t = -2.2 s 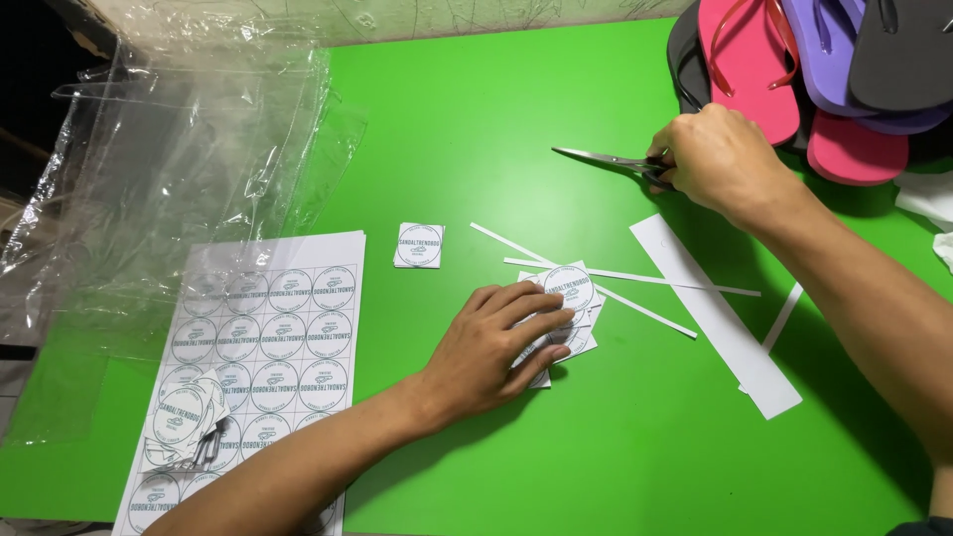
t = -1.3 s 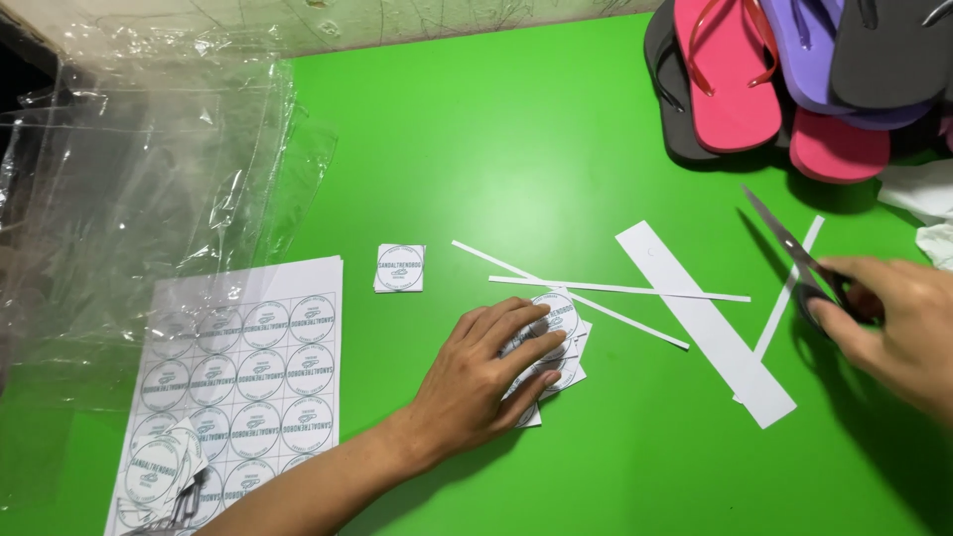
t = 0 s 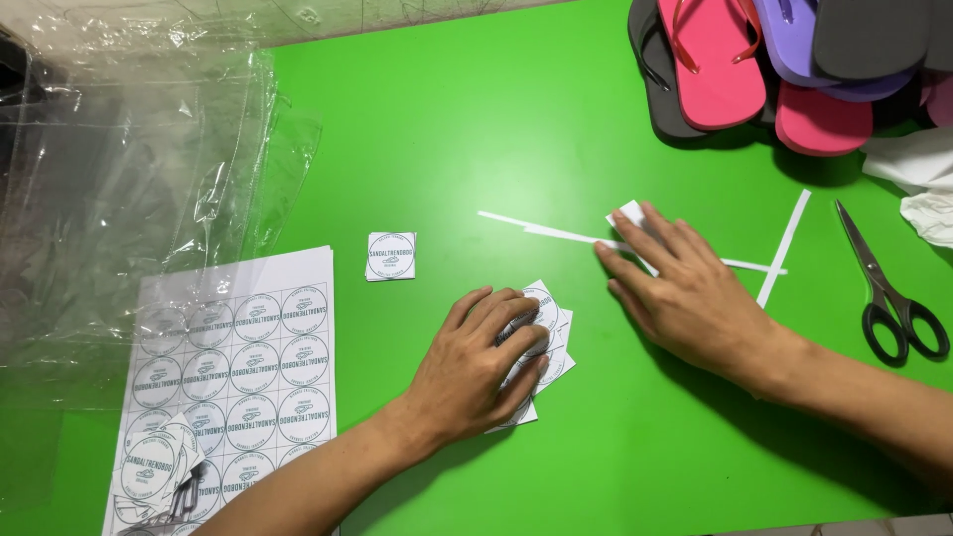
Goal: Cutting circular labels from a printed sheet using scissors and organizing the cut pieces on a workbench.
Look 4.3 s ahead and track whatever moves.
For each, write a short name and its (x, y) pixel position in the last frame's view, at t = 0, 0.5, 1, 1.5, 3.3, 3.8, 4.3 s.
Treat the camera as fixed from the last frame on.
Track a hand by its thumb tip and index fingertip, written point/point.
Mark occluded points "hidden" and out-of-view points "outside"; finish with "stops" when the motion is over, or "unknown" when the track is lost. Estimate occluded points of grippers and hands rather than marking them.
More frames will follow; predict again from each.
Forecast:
white paper offcut strips: (670, 265) (740, 322) (731, 349) (754, 332) hidden (902, 209) (846, 282)
left hand: (545, 361)/(543, 337) (546, 360)/(544, 336) (546, 359)/(545, 337) (546, 362)/(544, 337) (543, 354)/(545, 336) (545, 357)/(546, 335) (500, 315)/(524, 290)
right hand: (612, 293)/(597, 246) (714, 349)/(734, 258) (690, 435)/(708, 315) (725, 402)/(720, 304) unknown

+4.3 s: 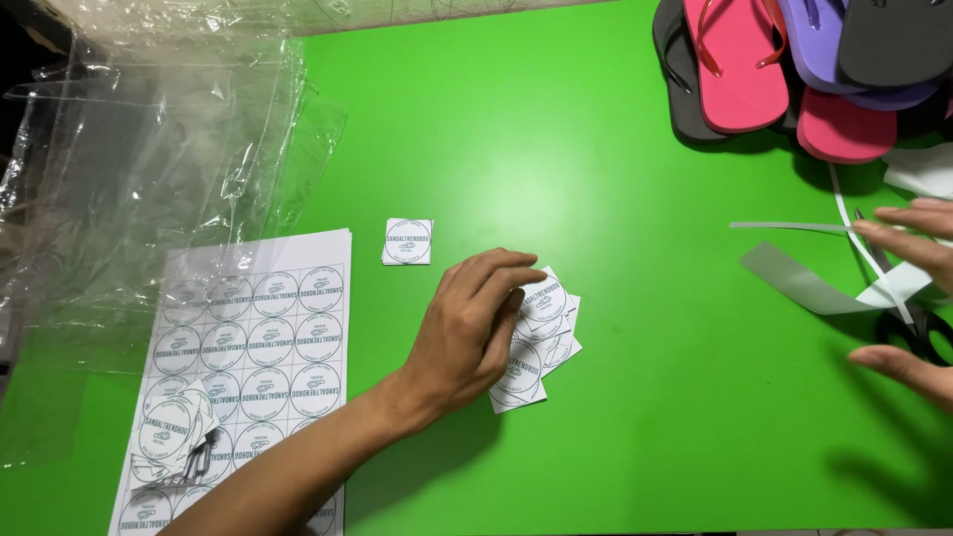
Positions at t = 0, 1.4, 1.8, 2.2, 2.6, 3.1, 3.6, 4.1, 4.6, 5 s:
white paper offcut strips: (861, 283) (834, 271) stops
small stack of square labels: (407, 241) (447, 260) (507, 276) (478, 238) (488, 250) (507, 264) (491, 253) (509, 283) (494, 253) (487, 248)
square printed label: (539, 298) (539, 298) (539, 298) (539, 298) (530, 282) (495, 257) hidden hidden hidden hidden
square printed label: hidden hidden hidden hidden hidden (563, 292) (568, 294) (513, 278) hidden hidden
square printed label: hidden hidden hidden hidden hidden hidden hidden hidden (556, 304) (564, 252)
left hand: (512, 300)/(537, 276) (452, 291)/(457, 242) (506, 275)/(516, 271) (467, 226)/(483, 234) (473, 231)/(495, 242) (491, 254)/(512, 256) (474, 236)/(497, 249) (500, 264)/(522, 271) (478, 241)/(500, 246) (472, 236)/(496, 234)
right hand: (842, 354)/(852, 227) (526, 286)/(517, 241) (526, 264)/(522, 242) (543, 312)/(551, 261) (545, 302)/(538, 279) (565, 257)/(568, 237) (570, 293)/(568, 277) (528, 268)/(525, 240) (564, 323)/(564, 278) (567, 249)/(560, 228)

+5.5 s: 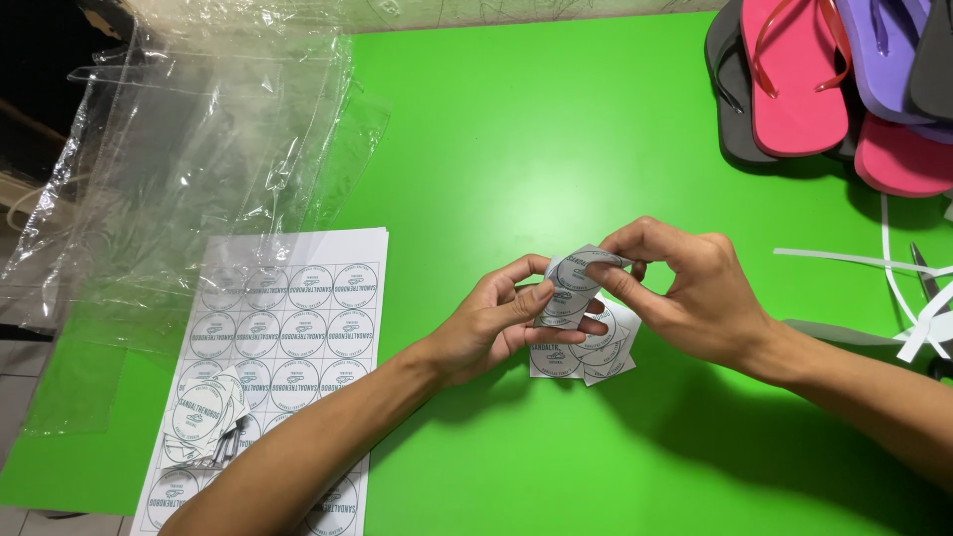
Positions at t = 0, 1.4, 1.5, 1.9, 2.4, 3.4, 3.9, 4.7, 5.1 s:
small stack of square labels: (560, 299) (533, 254) (532, 255) (558, 297) (554, 273) (576, 315) (533, 264) (548, 290) (564, 304)
square printed label: hidden (600, 301) (607, 292) (599, 292) (590, 272) (582, 306) hidden hidden hidden
square printed label: hidden hidden hidden hidden hidden hidden (617, 312) (574, 288) (564, 296)
left hand: (550, 288)/(571, 284) (524, 252)/(535, 209) (524, 252)/(536, 212) (552, 288)/(580, 259) (542, 274)/(557, 230) (564, 292)/(598, 276) (503, 235)/(539, 221) (534, 267)/(571, 249) (536, 265)/(584, 287)
right hand: (598, 271)/(602, 258) (598, 300)/(597, 292) (604, 289)/(601, 280) (614, 272)/(597, 270) (594, 268)/(592, 255) (574, 296)/(566, 269) (607, 317)/(606, 294) (585, 282)/(595, 265) (565, 279)/(578, 263)

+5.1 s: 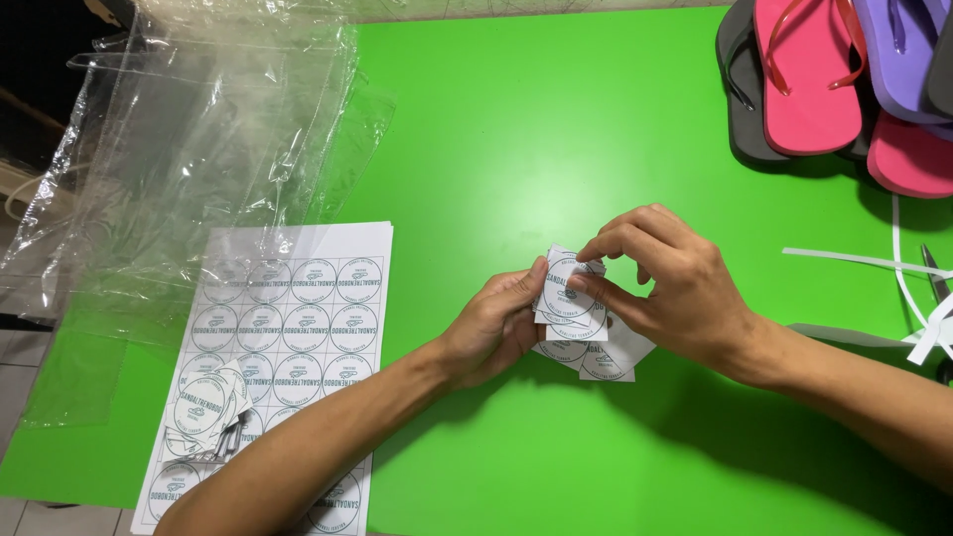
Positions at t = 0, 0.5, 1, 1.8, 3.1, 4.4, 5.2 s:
small stack of square labels: (572, 301) (564, 304) (538, 271) (504, 251) (538, 279) (518, 265) (544, 287)
square printed label: hidden hidden hidden (575, 298) (547, 274) hidden hidden
square printed label: (628, 344) (628, 344) (628, 344) (628, 344) (628, 344) (628, 280) (614, 282)
left hand: (544, 262)/(592, 284) (543, 264)/(597, 291) (509, 243)/(563, 232) (473, 223)/(525, 211) (518, 249)/(565, 238) (506, 242)/(542, 228) (522, 251)/(578, 246)
right hand: (574, 276)/(587, 260) (554, 353)/(565, 286) (562, 315)/(583, 264) (596, 287)/(601, 279) (596, 265)/(594, 247) (628, 270)/(609, 266) (612, 273)/(595, 260)

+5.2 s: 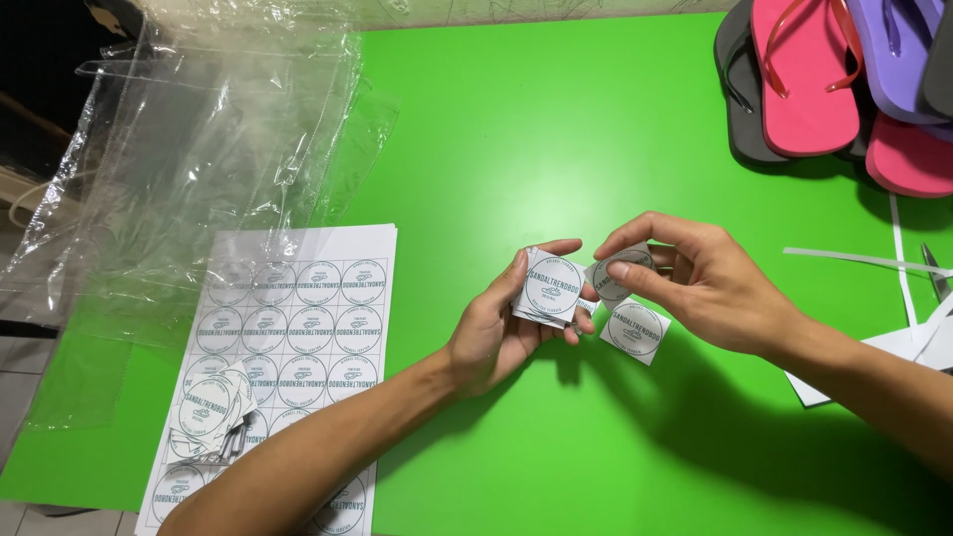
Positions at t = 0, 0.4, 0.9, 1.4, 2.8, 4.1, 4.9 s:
small stack of square labels: (548, 287) (550, 293) (542, 283) (528, 276) (525, 274) (576, 263) (586, 294)
square printed label: (619, 277) (594, 288) (547, 281) hidden hidden hidden hidden
square printed label: (587, 305) (587, 305) (587, 305) (587, 305) (561, 277) hidden hidden
left hand: (526, 252)/(581, 247) (535, 260)/(585, 255) (538, 262)/(567, 240) (517, 250)/(553, 231) (492, 238)/(546, 221) (573, 324)/(575, 238) (573, 309)/(565, 300)
right hand: (615, 273)/(599, 260) (600, 277)/(611, 266) (614, 317)/(629, 286) (628, 313)/(636, 313) (573, 267)/(569, 251) (584, 271)/(568, 263) (594, 298)/(583, 267)

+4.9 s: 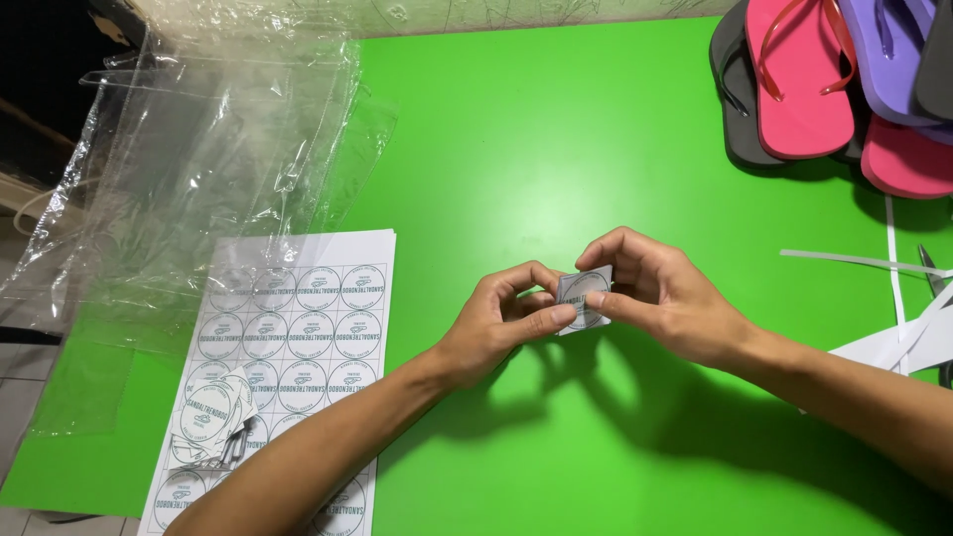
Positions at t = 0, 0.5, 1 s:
small stack of square labels: (582, 298) (576, 294) (573, 319)
left hand: (569, 312)/(562, 303) (565, 300)/(550, 299) (577, 332)/(562, 315)
right hand: (590, 301)/(579, 271) (574, 313)/(567, 255) (560, 343)/(562, 280)

